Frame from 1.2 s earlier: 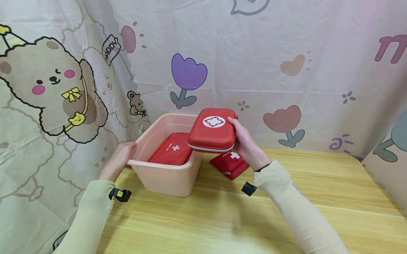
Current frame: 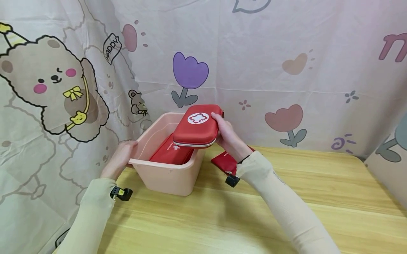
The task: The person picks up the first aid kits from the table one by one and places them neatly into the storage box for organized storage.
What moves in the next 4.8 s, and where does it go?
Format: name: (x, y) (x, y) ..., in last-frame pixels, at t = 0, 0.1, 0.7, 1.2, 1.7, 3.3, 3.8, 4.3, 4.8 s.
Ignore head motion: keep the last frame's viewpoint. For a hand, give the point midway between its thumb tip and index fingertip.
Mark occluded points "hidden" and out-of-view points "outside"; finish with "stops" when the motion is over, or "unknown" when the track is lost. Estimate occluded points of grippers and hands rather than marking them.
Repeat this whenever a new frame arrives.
red hard-shell first aid case: (198, 126) (196, 125) (185, 122) (177, 123) (170, 126) hidden hidden (171, 142) (171, 142)
right hand: (206, 115) (205, 114) (193, 111) (184, 111) (175, 113) unknown

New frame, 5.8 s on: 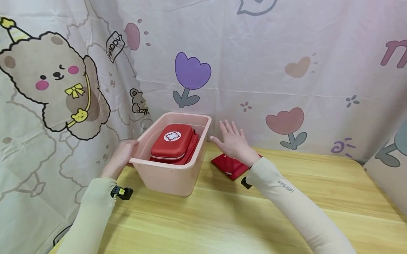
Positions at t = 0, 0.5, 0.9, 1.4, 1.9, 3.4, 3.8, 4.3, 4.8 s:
small flat red first aid pouch: (235, 162) (235, 162) (235, 162) (235, 162) (245, 161) (254, 164) (252, 164) stops

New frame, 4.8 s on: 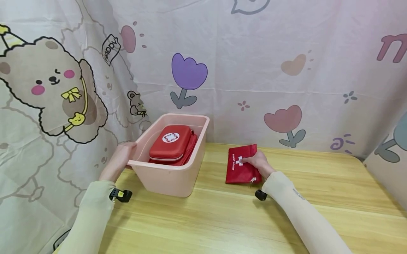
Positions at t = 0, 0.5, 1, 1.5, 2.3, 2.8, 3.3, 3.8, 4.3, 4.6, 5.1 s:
small flat red first aid pouch: (243, 164) (243, 164) (243, 163) (243, 159) (243, 151) (242, 147) (243, 142) (241, 137) (239, 135) (237, 133) (231, 132)
right hand: (242, 159) (243, 158) (248, 156) (248, 153) (251, 145) (251, 140) (252, 134) (251, 129) (248, 127) (246, 125) (239, 124)

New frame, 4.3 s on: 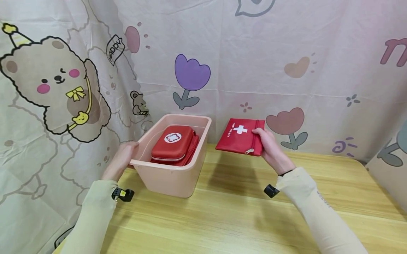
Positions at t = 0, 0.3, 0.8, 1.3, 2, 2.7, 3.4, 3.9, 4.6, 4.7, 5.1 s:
small flat red first aid pouch: (242, 136) (240, 135) (233, 133) (226, 133) (215, 130) (203, 130) (193, 130) (183, 132) (173, 131) (172, 133) (170, 138)
right hand: (251, 128) (248, 127) (241, 126) (235, 125) (223, 123) (210, 122) (199, 122) (191, 122) (178, 122) (176, 123) (172, 130)

